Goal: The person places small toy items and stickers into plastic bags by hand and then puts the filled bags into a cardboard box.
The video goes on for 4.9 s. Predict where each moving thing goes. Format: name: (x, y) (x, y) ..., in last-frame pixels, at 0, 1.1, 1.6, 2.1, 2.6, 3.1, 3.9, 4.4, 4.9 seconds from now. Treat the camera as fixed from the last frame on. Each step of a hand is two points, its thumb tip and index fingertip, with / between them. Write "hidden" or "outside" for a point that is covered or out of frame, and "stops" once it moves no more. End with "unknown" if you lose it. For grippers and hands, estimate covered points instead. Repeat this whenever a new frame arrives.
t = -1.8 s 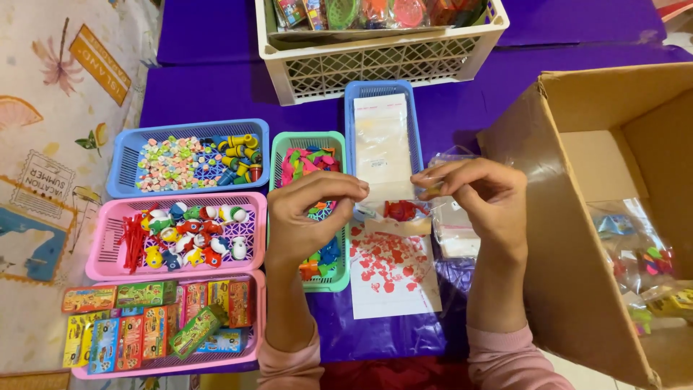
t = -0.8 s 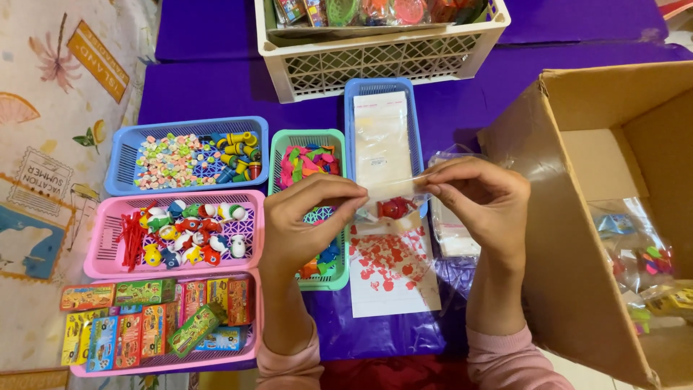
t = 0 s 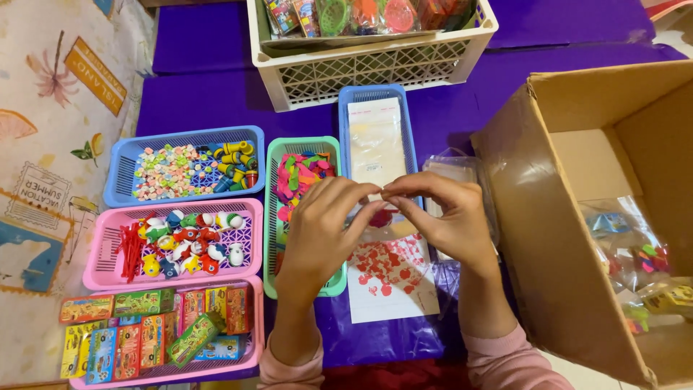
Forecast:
clear plastic bag with toy fish and red rod: (383, 216) (409, 223) (415, 227) (412, 223) (405, 220) (381, 202) (384, 195) (382, 208) (369, 213)
left hand: (380, 203)/(379, 190) (387, 214)/(391, 216) (392, 220)/(392, 214) (390, 213)/(392, 209) (382, 199)/(376, 158) (384, 184)/(389, 168) (383, 186)/(389, 171) (382, 193)/(390, 181) (374, 185)/(381, 176)
right hand: (385, 198)/(385, 190) (423, 193)/(424, 210) (437, 197)/(436, 217) (439, 191)/(436, 209) (438, 166)/(432, 194) (391, 181)/(396, 173) (398, 169)/(392, 173) (408, 172)/(403, 177) (392, 179)/(398, 168)

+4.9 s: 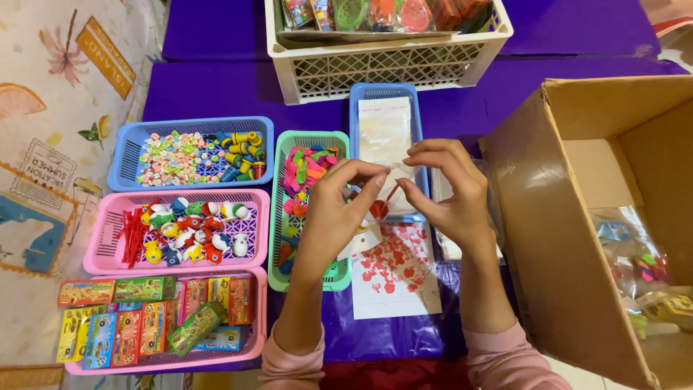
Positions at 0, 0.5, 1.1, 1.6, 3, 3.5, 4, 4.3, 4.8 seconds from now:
clear plastic bag with toy fish and red rod: (375, 206) (376, 202) (360, 219) (351, 209) (349, 229) (350, 227) (352, 222) (376, 205) (388, 196)
left hand: (381, 178)/(388, 169) (380, 179)/(388, 174) (362, 179)/(372, 177) (358, 173)/(365, 170) (354, 210)/(363, 193) (354, 204)/(359, 188) (356, 207)/(359, 192) (368, 178)/(368, 172) (368, 165)/(373, 160)
right hand: (399, 172)/(407, 162) (405, 165)/(404, 169) (402, 165)/(396, 170) (387, 175)/(390, 178) (401, 184)/(403, 191) (395, 186)/(403, 188) (427, 188)/(426, 186) (403, 186)/(404, 141) (418, 165)/(411, 159)

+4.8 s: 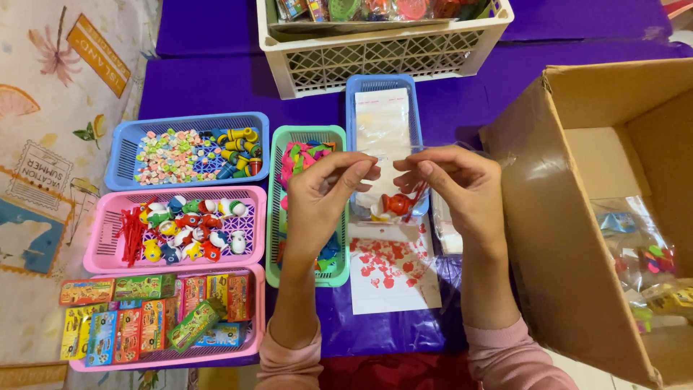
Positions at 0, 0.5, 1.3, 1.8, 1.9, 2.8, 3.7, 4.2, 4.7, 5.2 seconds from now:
clear plastic bag with toy fish and red rod: (388, 195) (388, 200) (390, 209) (397, 226) (400, 231) (385, 231) (391, 230) (386, 226) (391, 217) (378, 216)
left hand: (366, 164)/(372, 159) (362, 163)/(366, 149) (365, 182)/(371, 165) (365, 189)/(370, 182) (367, 191)/(371, 185) (365, 201)/(362, 201) (369, 200)/(367, 200) (370, 198)/(364, 189) (370, 182)/(365, 173) (373, 195)/(380, 190)
right hand: (419, 163)/(412, 156) (430, 162)/(422, 150) (436, 163)/(429, 156) (441, 172)/(437, 176) (440, 174)/(438, 178) (433, 189)/(440, 201) (452, 201)/(441, 212) (450, 204)/(433, 211) (444, 183)/(434, 196) (390, 203)/(380, 202)

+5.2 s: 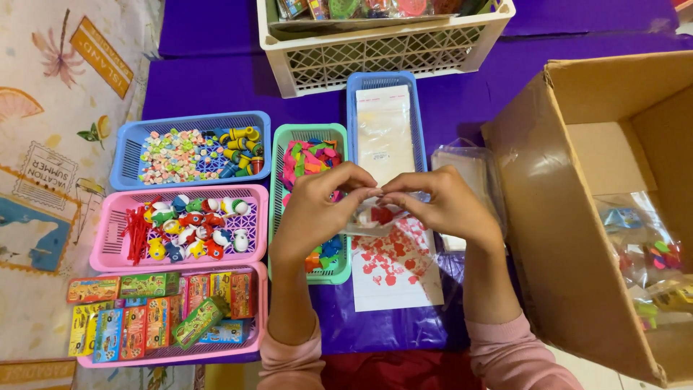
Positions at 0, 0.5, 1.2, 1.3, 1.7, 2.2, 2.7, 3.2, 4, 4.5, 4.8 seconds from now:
clear plastic bag with toy fish and red rod: (377, 212) (394, 194) (409, 185) (408, 181) (407, 173) (403, 170) (401, 175) (399, 181) (394, 174) (392, 177) (391, 179)
left hand: (371, 191)/(377, 186) (384, 185)/(377, 153) (396, 212)/(395, 173) (396, 216)/(396, 173) (390, 207)/(390, 170) (388, 206)/(385, 166) (389, 188)/(384, 179) (395, 185)/(385, 188) (383, 172)/(380, 175) (377, 178)/(377, 182) (378, 177)/(378, 182)
right hand: (389, 199)/(379, 198) (423, 171)/(409, 172) (440, 167)/(445, 161) (436, 160)/(442, 155) (446, 153)/(454, 151) (440, 149)/(446, 143) (435, 152)/(439, 147) (417, 158)/(430, 148) (402, 173)/(420, 149) (402, 178)/(422, 138) (398, 183)/(415, 137)

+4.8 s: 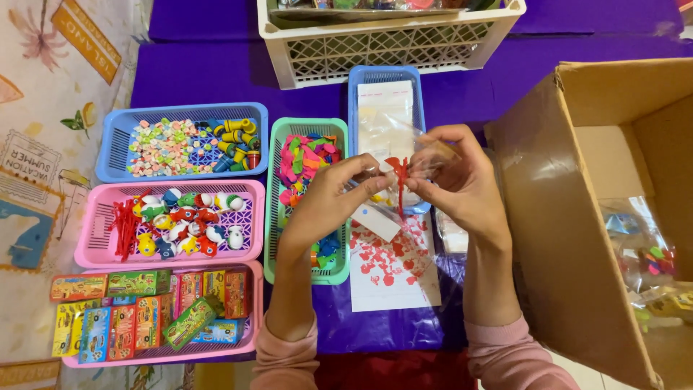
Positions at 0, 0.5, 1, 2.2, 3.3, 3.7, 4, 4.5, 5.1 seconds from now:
clear plastic bag with toy fish and red rod: (401, 179) (399, 179) (405, 178) (413, 183) (416, 188) (413, 189) (413, 190) (415, 205) (411, 203)
left hand: (389, 177)/(387, 182) (390, 184)/(386, 182) (395, 176)/(397, 175) (413, 188)/(404, 179) (406, 203)/(402, 177) (407, 200)/(407, 176) (402, 196)/(397, 182) (414, 205)/(419, 168) (413, 218)/(416, 182)
right hand: (407, 183)/(427, 136) (400, 181)/(402, 148) (404, 172)/(411, 144) (409, 181)/(422, 161) (427, 163)/(420, 156) (423, 166)/(420, 159) (433, 161)/(433, 154) (431, 167)/(440, 157) (445, 179)/(455, 169)

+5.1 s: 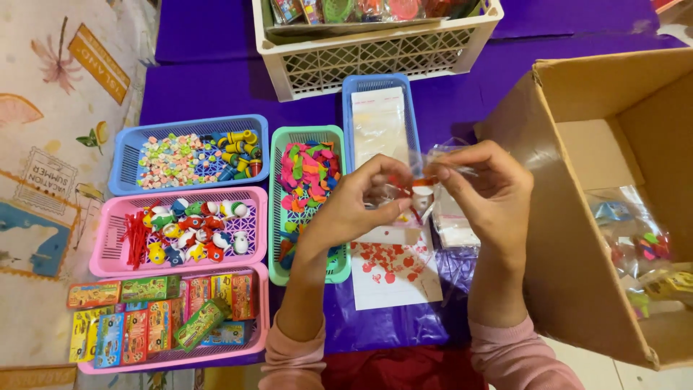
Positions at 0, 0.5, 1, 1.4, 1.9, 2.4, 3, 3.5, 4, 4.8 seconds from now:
clear plastic bag with toy fish and red rod: (409, 199) (402, 207) (443, 232) (454, 274) outside (657, 278) (657, 278) (657, 278) (657, 278) hidden
left hand: (409, 207)/(410, 175) (402, 200)/(414, 194) (454, 237)/(465, 224) (499, 261)/(503, 251) (499, 231)/(502, 228) (526, 253)/(526, 252) (455, 201)/(456, 197) (228, 208)/(232, 207) (205, 241)/(210, 240) (140, 222)/(139, 223)
right hand: (435, 168)/(444, 158) (440, 190)/(437, 179) (478, 248)/(481, 211) (528, 288)/(520, 271) outside outside (468, 309)/(466, 295) outside outside outside

